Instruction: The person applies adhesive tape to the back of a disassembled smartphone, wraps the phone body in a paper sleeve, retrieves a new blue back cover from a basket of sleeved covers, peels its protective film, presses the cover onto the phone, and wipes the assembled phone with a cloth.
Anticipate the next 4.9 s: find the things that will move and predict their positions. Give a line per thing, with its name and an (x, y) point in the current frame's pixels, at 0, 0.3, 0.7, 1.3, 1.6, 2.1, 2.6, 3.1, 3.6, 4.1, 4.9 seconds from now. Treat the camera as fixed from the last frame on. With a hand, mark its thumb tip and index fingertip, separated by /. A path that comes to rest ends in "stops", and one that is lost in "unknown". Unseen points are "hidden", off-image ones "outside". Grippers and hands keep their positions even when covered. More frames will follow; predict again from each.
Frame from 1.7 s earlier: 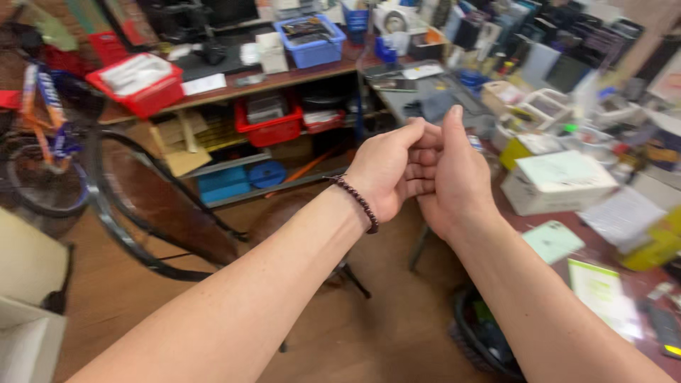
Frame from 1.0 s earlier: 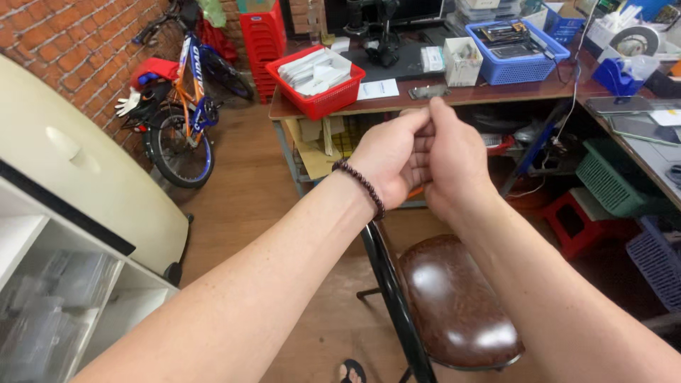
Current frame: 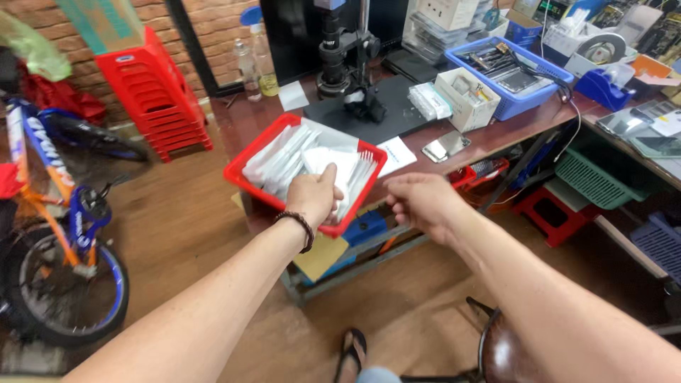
rubber-banded bundle of white sleeves: (330, 165) (332, 171) (332, 156) (318, 153) (318, 148) (324, 157) (328, 202) (328, 202) hidden hidden hidden
white paper sleeve marked 12 pro: hidden hidden hidden (356, 127) (367, 133) (419, 144) (409, 155) (523, 231) hidden hidden hidden
blue phone back cover: hidden hidden hidden hidden hidden hidden (450, 125) (613, 231) hidden hidden hidden
left hand: (337, 172)/(340, 202) (352, 194)/(324, 169) (336, 189)/(324, 153) (309, 129)/(343, 152) (315, 126)/(347, 151) (329, 144)/(346, 159) (360, 150)/(367, 157) (473, 228)/(467, 229) unknown
right hand: (396, 188)/(389, 190) (366, 171)/(360, 169) (352, 150)/(350, 142) (369, 138)/(369, 144) (386, 129)/(383, 137) (456, 124)/(458, 124) (441, 127)/(453, 121) (579, 240)/(626, 228) unknown

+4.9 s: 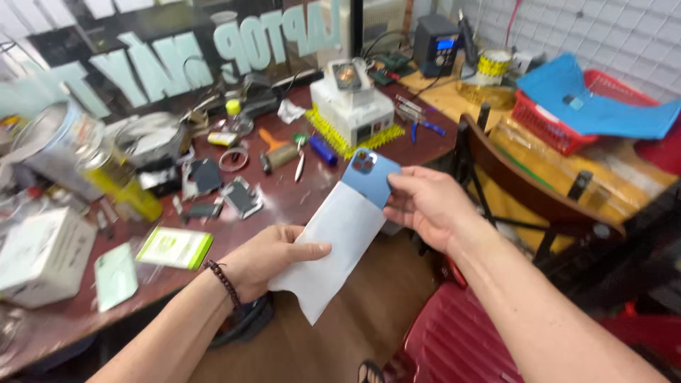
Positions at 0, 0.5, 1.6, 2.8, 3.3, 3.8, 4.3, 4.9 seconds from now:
white paper sleeve marked 12 pro: (328, 250) (278, 167) (284, 126) (283, 122) (287, 117) (284, 107) (280, 71) (284, 70)
blue phone back cover: (367, 183) (359, 123) (310, 122) (312, 124) (316, 125) (313, 111) (307, 79) (311, 74)
disassembled smartphone body: (347, 77) (347, 77) (347, 77) hidden hidden (300, 69) (289, 23) (292, 17)
left hand: (326, 247)/(336, 245) (294, 162)/(299, 160) (295, 119)/(291, 124) (296, 113)/(288, 120) (305, 110)/(290, 118) (303, 101)/(299, 109) (288, 69)/(289, 76) (291, 68)/(292, 74)
right hand: (394, 173)/(391, 174) (383, 98)/(385, 89) (310, 97)/(313, 98) (309, 103)/(314, 100) (314, 107)/(318, 100) (308, 88)/(309, 95) (296, 58)/(294, 59) (296, 58)/(291, 52)

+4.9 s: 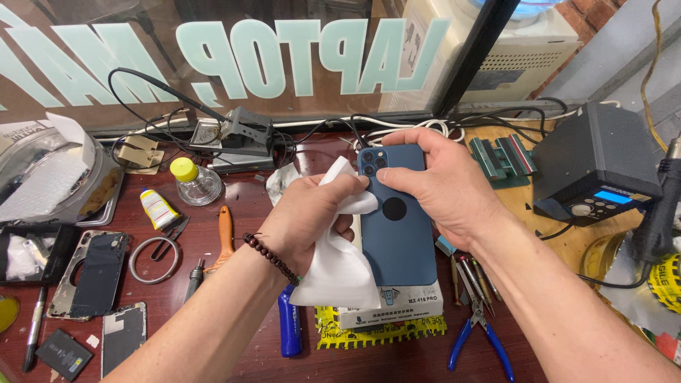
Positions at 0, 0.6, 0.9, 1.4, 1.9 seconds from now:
white paper sleeve marked 12 pro: (336, 250) (328, 233) (287, 226) (248, 221) (246, 220)
blue phone back cover: (396, 215) (410, 207) (414, 213) (404, 214) (383, 204)
disassembled smartphone body: (395, 218) (403, 210) (410, 215) (400, 216) (382, 207)
left hand: (364, 185)/(361, 196) (356, 176)/(370, 170) (305, 179)/(302, 170) (254, 182)/(220, 162) (369, 174)/(380, 172)
right hand: (380, 175)/(380, 146) (411, 163)/(397, 137) (409, 172)/(399, 148) (398, 177)/(393, 157) (392, 169)/(400, 139)

